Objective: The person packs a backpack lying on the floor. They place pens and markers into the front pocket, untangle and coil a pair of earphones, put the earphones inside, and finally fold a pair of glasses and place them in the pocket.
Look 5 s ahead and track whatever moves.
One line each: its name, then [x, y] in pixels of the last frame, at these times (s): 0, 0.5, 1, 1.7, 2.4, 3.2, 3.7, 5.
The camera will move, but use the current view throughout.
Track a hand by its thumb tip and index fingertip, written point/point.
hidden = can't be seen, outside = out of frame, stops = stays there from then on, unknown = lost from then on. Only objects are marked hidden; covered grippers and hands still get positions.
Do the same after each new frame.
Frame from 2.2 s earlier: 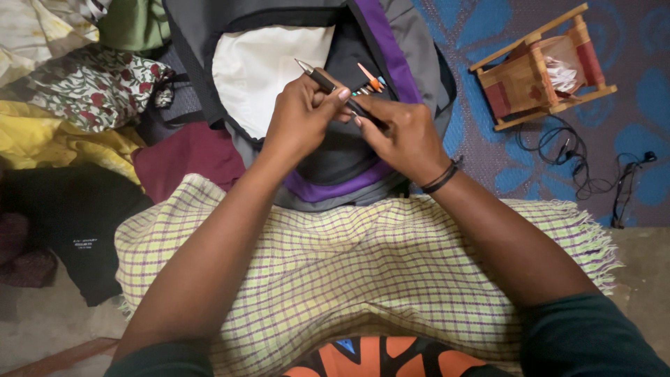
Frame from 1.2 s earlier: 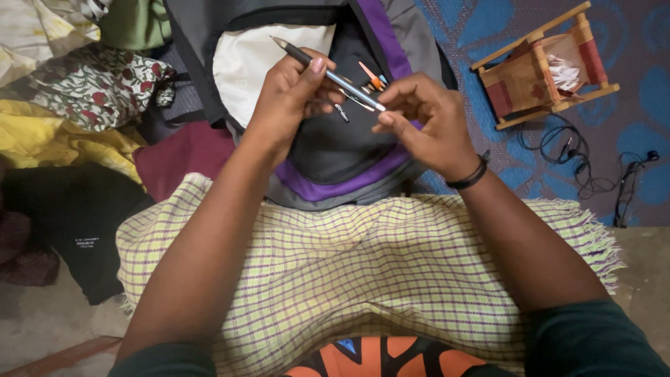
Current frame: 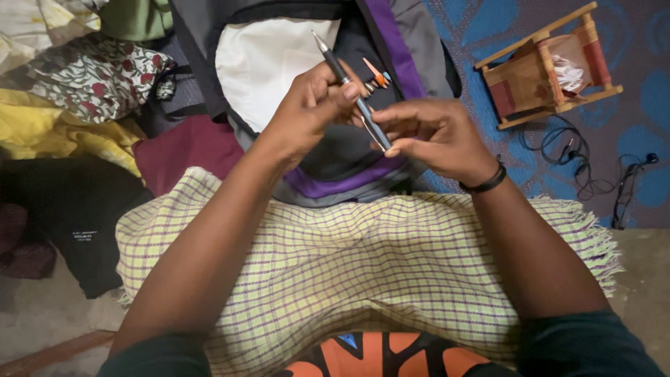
black and silver pen: [353, 92] [350, 85] [363, 97] [379, 105] [371, 111] [365, 111] [362, 110] hidden
left hand: [356, 85]/[361, 86] [357, 84]/[355, 81] [356, 93]/[359, 80] [363, 126]/[370, 93] [341, 97]/[337, 78] [341, 105]/[335, 93] [342, 105]/[335, 93] [330, 106]/[330, 100]
right hand: [389, 147]/[378, 116] [380, 128]/[369, 101] [388, 124]/[384, 103] [388, 114]/[385, 100] [380, 136]/[389, 115] [383, 130]/[394, 130] [377, 126]/[382, 118] outside

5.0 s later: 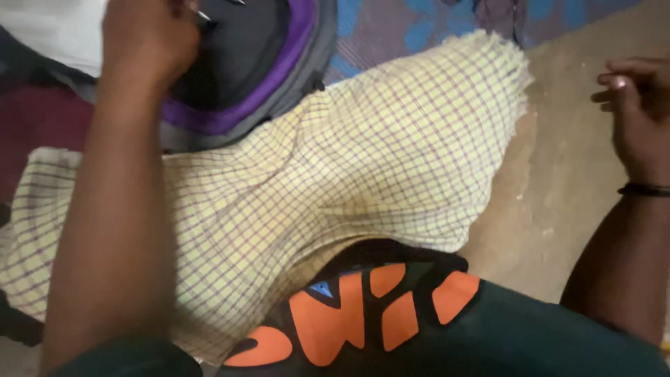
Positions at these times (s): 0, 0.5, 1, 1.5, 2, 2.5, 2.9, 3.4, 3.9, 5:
right hand: [615, 71]/[613, 63] [606, 102]/[609, 98] [529, 78]/[524, 69] [530, 55]/[528, 52] [270, 48]/[265, 2] [264, 45]/outside [255, 54]/outside [271, 56]/[249, 9] outside outside

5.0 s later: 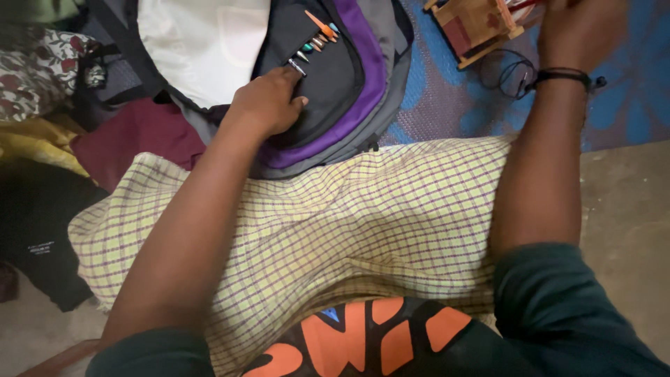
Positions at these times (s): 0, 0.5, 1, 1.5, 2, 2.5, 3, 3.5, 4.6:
red pen: [527, 4] [368, 78] [341, 83] [337, 91] [333, 95] [335, 96] [336, 97] [337, 98] [323, 71]
left hand: [303, 101]/[296, 73] [359, 106]/[355, 50] [352, 92]/[350, 101] [352, 97]/[352, 108] [346, 100]/[350, 108] [327, 104]/[315, 109] [321, 107]/[316, 111] [325, 103]/[323, 98] [288, 88]/[271, 75]
right hand: outside [399, 58]/[402, 45] [551, 257]/[585, 255] [461, 308]/[484, 301] [489, 269]/[506, 259] unknown

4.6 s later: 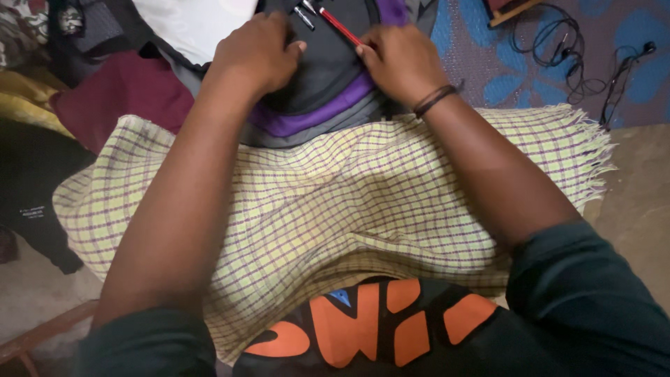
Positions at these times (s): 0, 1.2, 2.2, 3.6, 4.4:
red pen: [340, 28] [319, 15] [326, 22] stops
wooden folding pen holder: [511, 8] [511, 8] [511, 8] outside outside
left hand: [301, 47]/[283, 32] [309, 57]/[288, 36] [309, 64]/[292, 51] [305, 77]/[292, 56] [308, 80]/[299, 61]
right hand: [359, 48]/[365, 46] [343, 40]/[335, 36] unknown

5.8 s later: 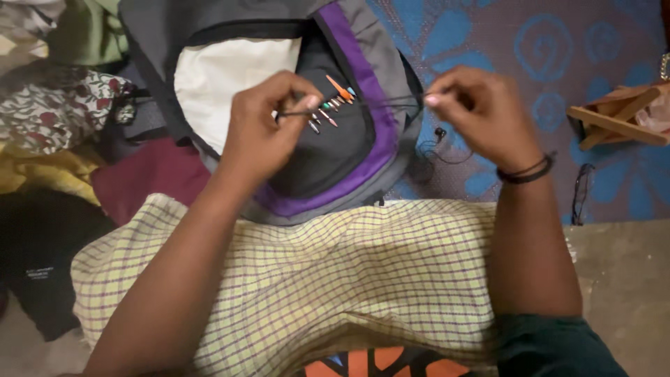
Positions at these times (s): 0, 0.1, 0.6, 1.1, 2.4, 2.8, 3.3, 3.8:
black wired earphones: [419, 115] [431, 108] [482, 66] [461, 79] [420, 101] [414, 99] [408, 92] [407, 91]
left hand: [309, 102]/[311, 99] [291, 88]/[291, 85] [150, 29]/[157, 37] [197, 42]/[197, 45] [277, 112]/[289, 91] [262, 106]/[287, 69] [289, 98]/[300, 79] [296, 109]/[301, 97]
right hand: [428, 98]/[428, 101] [450, 85]/[452, 86] [607, 36]/[604, 34] [538, 41]/[541, 43] [453, 70]/[453, 60] [438, 80]/[436, 69] [422, 87]/[422, 76] [419, 87]/[419, 76]

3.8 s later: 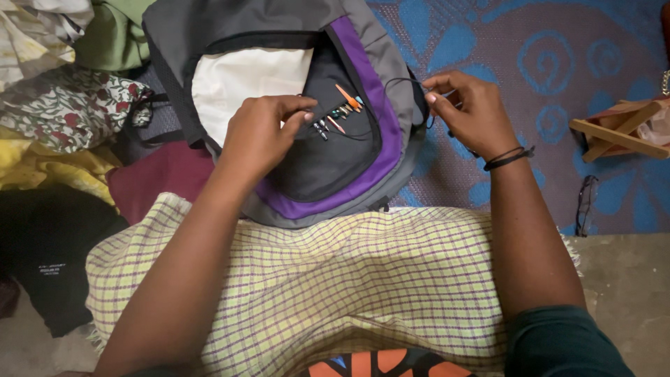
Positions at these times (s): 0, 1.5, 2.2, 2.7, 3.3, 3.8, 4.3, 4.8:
black wired earphones: [417, 99] [408, 110] [439, 104] [447, 103] [433, 98] [416, 109] [423, 106] [424, 106]
left hand: [308, 113]/[313, 102] [347, 139]/[336, 138] [339, 134]/[322, 140] [355, 153]/[342, 155] [329, 112]/[335, 115] [278, 68]/[288, 78] [290, 83]/[295, 87] [290, 86]/[294, 92]
right hand: [428, 96]/[428, 84] [441, 101]/[432, 112] [658, 72]/[644, 70] [660, 71]/[652, 44] [507, 60]/[500, 63] [447, 109]/[448, 117] [506, 100]/[486, 126] [490, 104]/[472, 118]

